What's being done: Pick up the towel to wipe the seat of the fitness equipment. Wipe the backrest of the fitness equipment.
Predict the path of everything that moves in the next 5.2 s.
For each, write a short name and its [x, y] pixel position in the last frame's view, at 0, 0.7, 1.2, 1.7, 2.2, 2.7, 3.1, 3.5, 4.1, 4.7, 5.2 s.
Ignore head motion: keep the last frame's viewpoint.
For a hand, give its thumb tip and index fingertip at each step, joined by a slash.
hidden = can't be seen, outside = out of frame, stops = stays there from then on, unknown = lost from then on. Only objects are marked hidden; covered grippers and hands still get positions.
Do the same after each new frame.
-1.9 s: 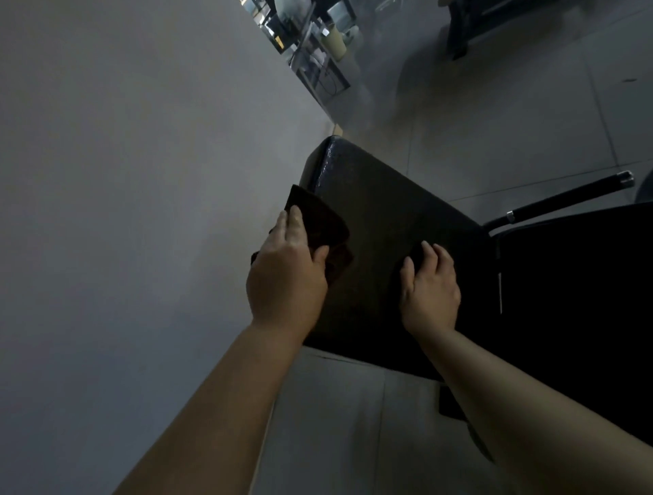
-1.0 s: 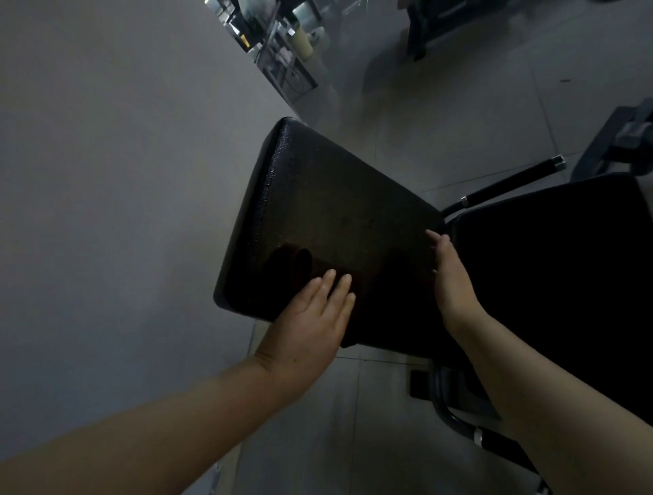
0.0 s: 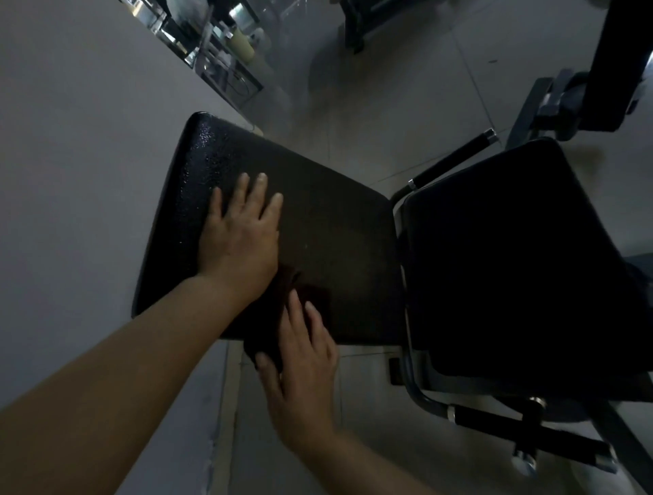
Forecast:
dark brown towel: [286, 316] [391, 319] [406, 245] [380, 186] [402, 182] [344, 124] outside hidden hidden hidden hidden
left hand: [276, 226]/[280, 183] [298, 230]/[283, 181] [282, 233]/[271, 204] [285, 229]/[273, 205] [291, 223]/[282, 195] [256, 179]/[266, 153] [213, 100]/[231, 69] outside unknown
right hand: [264, 344]/[282, 295] [376, 331]/[401, 303] [390, 250]/[391, 249] [379, 186]/[380, 183] [400, 185]/[406, 174] [315, 125]/[336, 104] outside unknown

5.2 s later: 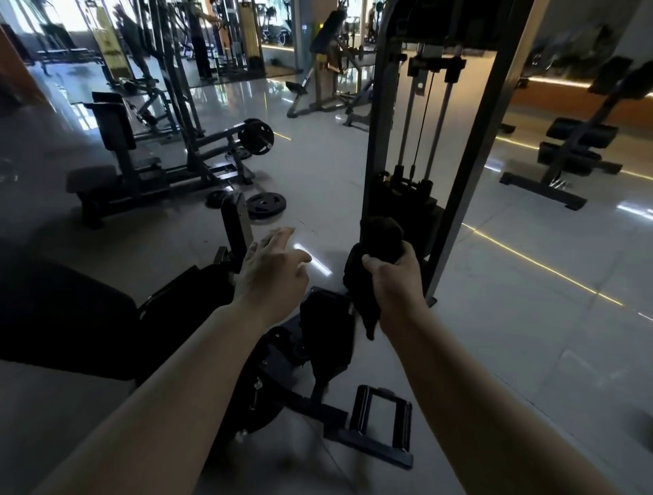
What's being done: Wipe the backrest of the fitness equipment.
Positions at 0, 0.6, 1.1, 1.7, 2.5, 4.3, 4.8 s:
dark brown towel: [374, 260] [349, 295] [354, 308] [363, 332] [351, 317] [346, 352] [347, 333]
left hand: [297, 261]/[306, 254] [299, 293]/[310, 290] [312, 303]/[319, 288] [319, 314]/[320, 292] stops
right hand: [365, 255]/[376, 240] [344, 299]/[347, 284] [354, 308]/[351, 296] [359, 334]/[364, 320] [348, 319]/[355, 305] [339, 347]/[348, 341] [339, 331]/[343, 322]

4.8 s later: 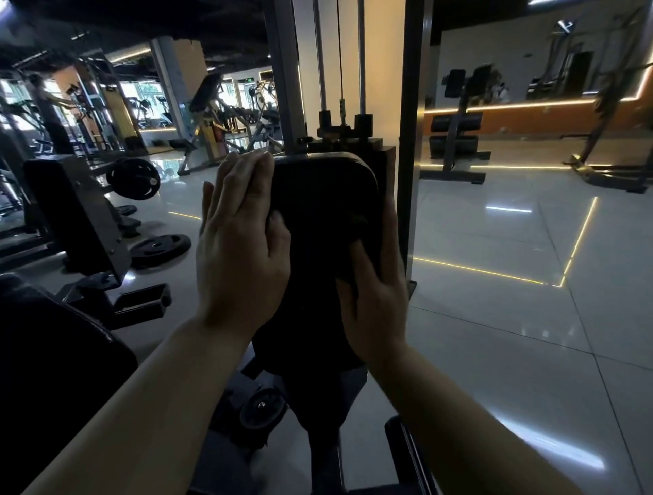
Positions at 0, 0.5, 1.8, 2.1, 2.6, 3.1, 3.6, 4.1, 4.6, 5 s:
dark brown towel: [364, 250] [371, 334] [343, 165] [377, 295] [328, 166] [350, 304] [374, 275] [374, 245] [365, 357] [354, 171]
left hand: [270, 205]/[257, 151] [262, 211]/[254, 152] [275, 201]/[261, 158] [274, 225]/[258, 161] [259, 277]/[252, 230] [282, 310]/[245, 253] [291, 300]/[254, 243] [292, 310]/[254, 246] [288, 311]/[259, 246] [295, 310]/[255, 246]
right hand: [339, 256]/[344, 223] [340, 343]/[343, 308] [341, 179]/[349, 136] [341, 309]/[344, 271] [318, 181]/[329, 136] [317, 327]/[338, 270] [336, 294]/[342, 249] [330, 256]/[327, 204] [346, 382]/[319, 357] [354, 189]/[354, 142]

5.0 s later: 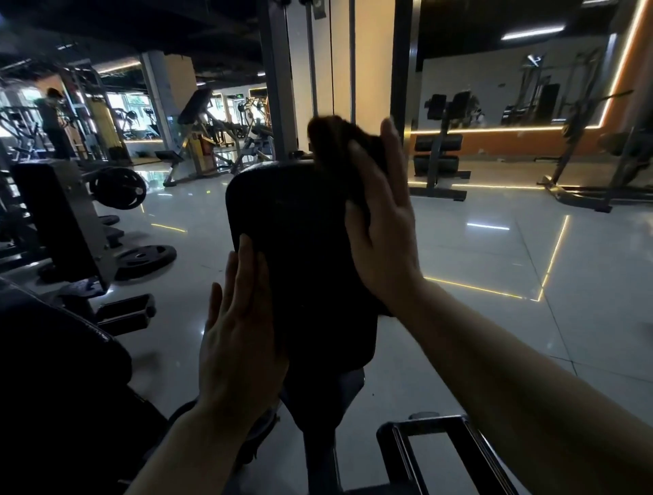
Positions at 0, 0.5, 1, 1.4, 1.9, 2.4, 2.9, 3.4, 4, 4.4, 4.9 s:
dark brown towel: [354, 176] [382, 310] [295, 176] [275, 198] [256, 213] [269, 329] [274, 284] [269, 261] [290, 344] [260, 230] [266, 281]
left hand: [297, 307]/[259, 245] [293, 307]/[260, 243] [289, 305]/[255, 234] [225, 232]/[220, 182] [319, 194]/[308, 150] [325, 309]/[303, 277] [339, 266]/[318, 222] [332, 238]/[307, 193] [346, 332]/[334, 294] [323, 214]/[299, 161] [322, 256]/[298, 212]
right hand: [353, 193]/[355, 149] [341, 335]/[360, 287] [260, 162]/[260, 143] [252, 185]/[233, 116] [365, 190]/[361, 151] [361, 195]/[356, 156] [367, 188]/[351, 161] [363, 191]/[353, 159] [351, 194]/[356, 160] stops

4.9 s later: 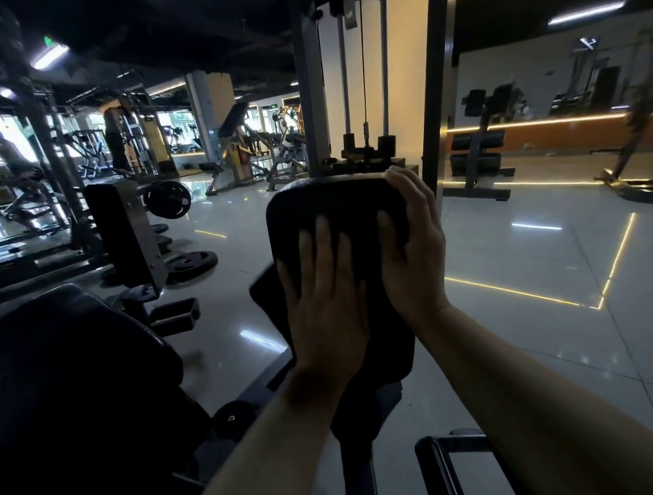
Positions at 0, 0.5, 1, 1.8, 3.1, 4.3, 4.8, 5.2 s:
dark brown towel: [304, 294] [297, 336] [289, 267] [297, 280] [287, 294] [289, 289] [289, 290] [283, 318]
left hand: [358, 269]/[334, 226] [351, 327]/[333, 288] [350, 250]/[323, 202] [360, 264]/[337, 212] [345, 264]/[302, 221] [332, 274]/[280, 241] [330, 256]/[268, 241] [321, 272]/[260, 248]
right hand: [388, 207]/[396, 171] [379, 282]/[393, 238] [380, 282]/[391, 237] [364, 354]/[384, 286] [379, 344]/[390, 286] [367, 362]/[393, 285] [373, 355]/[393, 287] [374, 348]/[391, 285]

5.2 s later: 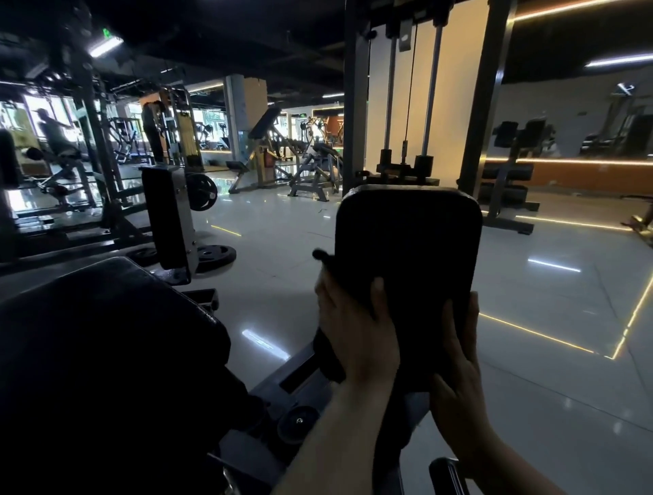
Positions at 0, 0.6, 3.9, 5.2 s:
dark brown towel: [342, 311] [340, 348] hidden [469, 279]
left hand: [384, 273]/[326, 243] [381, 320]/[322, 294] unknown
right hand: [422, 353]/[446, 294] [411, 345]/[439, 288] unknown

